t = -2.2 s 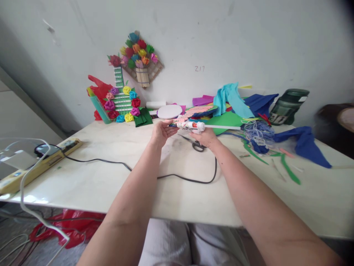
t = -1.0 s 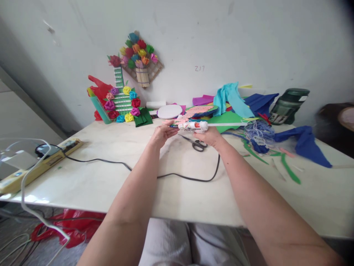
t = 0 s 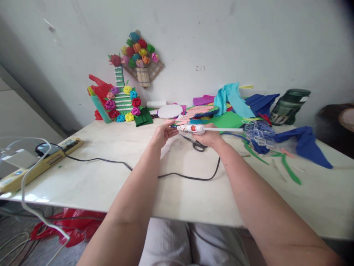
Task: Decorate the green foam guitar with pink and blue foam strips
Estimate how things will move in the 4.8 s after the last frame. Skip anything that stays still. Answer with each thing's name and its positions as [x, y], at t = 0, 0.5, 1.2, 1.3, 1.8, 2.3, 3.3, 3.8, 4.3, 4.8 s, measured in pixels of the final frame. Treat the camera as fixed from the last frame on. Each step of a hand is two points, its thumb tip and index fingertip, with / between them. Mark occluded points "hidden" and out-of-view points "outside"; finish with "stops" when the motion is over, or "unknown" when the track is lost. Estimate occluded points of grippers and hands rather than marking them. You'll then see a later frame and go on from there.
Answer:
white hot glue gun: [195, 129] [193, 130] [194, 129] [197, 128] [208, 119] [205, 119] [202, 122] [202, 121] [202, 123] [198, 126]
right hand: [191, 133]/[193, 132] [189, 134]/[192, 131] [195, 131]/[196, 130] [196, 131]/[197, 130] [196, 126]/[199, 128] [193, 126]/[196, 129] [195, 132]/[197, 132] [195, 132]/[198, 133] [196, 133]/[197, 133] [194, 133]/[194, 128]

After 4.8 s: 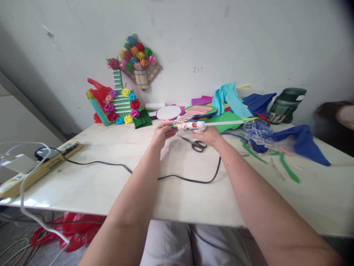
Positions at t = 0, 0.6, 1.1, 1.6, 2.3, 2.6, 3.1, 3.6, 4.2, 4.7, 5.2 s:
white hot glue gun: [196, 126] [195, 127] [193, 128] [193, 128] [196, 124] [199, 122] [198, 122] [198, 123] [195, 126] [193, 135] [177, 151]
left hand: [172, 128]/[172, 124] [172, 127]/[173, 123] [172, 127]/[173, 122] [171, 128]/[173, 123] [171, 127]/[173, 125] [172, 128]/[171, 125] [173, 131]/[171, 126] [172, 129]/[170, 125] [169, 132]/[169, 128] [166, 133]/[165, 128] [166, 132]/[165, 126]
right hand: [193, 134]/[192, 129] [191, 133]/[193, 130] [191, 132]/[196, 131] [192, 132]/[196, 131] [193, 133]/[192, 131] [192, 132]/[193, 132] [191, 132]/[193, 133] [192, 132]/[194, 133] [190, 134]/[191, 136] [192, 143]/[191, 141] [183, 148]/[180, 144]

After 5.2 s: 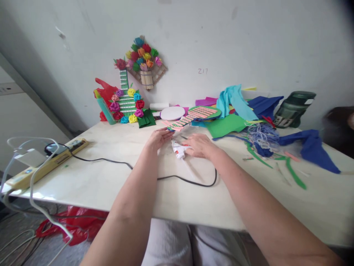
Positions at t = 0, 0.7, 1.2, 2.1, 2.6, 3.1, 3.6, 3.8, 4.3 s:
right hand: [186, 149]/[183, 145] [176, 128]/[172, 126] [175, 127]/[171, 125] [175, 128]/[172, 127] [175, 130]/[172, 129] [176, 129]/[172, 130] [175, 132]/[172, 132] [173, 131]/[170, 130] [183, 123]/[185, 130]

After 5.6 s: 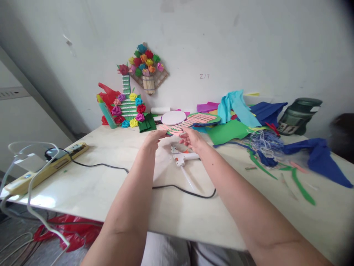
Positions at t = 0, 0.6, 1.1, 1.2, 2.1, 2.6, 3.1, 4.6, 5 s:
green foam guitar with pink strips: [196, 120] [198, 120] [202, 117] stops
left hand: [167, 130]/[167, 132] [172, 127]/[171, 130] [170, 123]/[176, 128] [170, 125]/[173, 130] [178, 131]/[179, 134] [178, 130]/[179, 133] [172, 127]/[173, 130] stops
right hand: [182, 127]/[181, 135] [175, 130]/[175, 134] [184, 131]/[183, 130] [184, 131]/[184, 130] [184, 132]/[184, 131] [184, 125]/[183, 131] [181, 137]/[182, 138] [179, 133]/[179, 134] [179, 133]/[179, 134]

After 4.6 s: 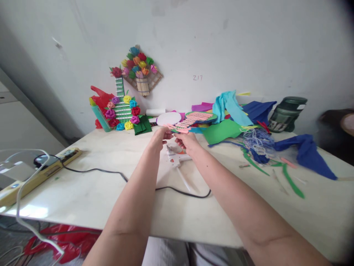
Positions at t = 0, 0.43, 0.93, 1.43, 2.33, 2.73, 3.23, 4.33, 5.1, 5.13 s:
left hand: [170, 130]/[171, 133] [170, 130]/[171, 133] [171, 130]/[171, 133] [172, 129]/[172, 133] [175, 129]/[175, 133] [174, 130]/[174, 134] [174, 130]/[174, 133] [173, 128]/[175, 133] [178, 130]/[177, 133] [178, 130]/[177, 133]
right hand: [174, 134]/[175, 136] [174, 134]/[175, 136] [175, 133]/[174, 136] [177, 133]/[177, 136] [181, 132]/[178, 133] [183, 132]/[177, 134] [181, 132]/[178, 134] [180, 132]/[178, 134] [183, 132]/[178, 134] [183, 131]/[178, 134]

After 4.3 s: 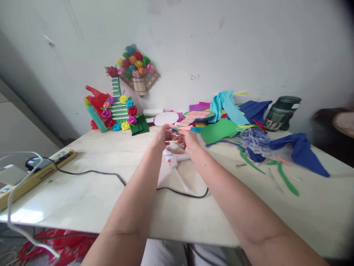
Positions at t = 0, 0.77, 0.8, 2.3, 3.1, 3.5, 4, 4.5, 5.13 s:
left hand: [171, 128]/[172, 133] [175, 130]/[174, 133] [175, 130]/[174, 133] [176, 128]/[173, 135] [170, 123]/[170, 135] [155, 122]/[155, 128] [159, 126]/[158, 129] [164, 131]/[162, 134] [182, 159]/[179, 150]

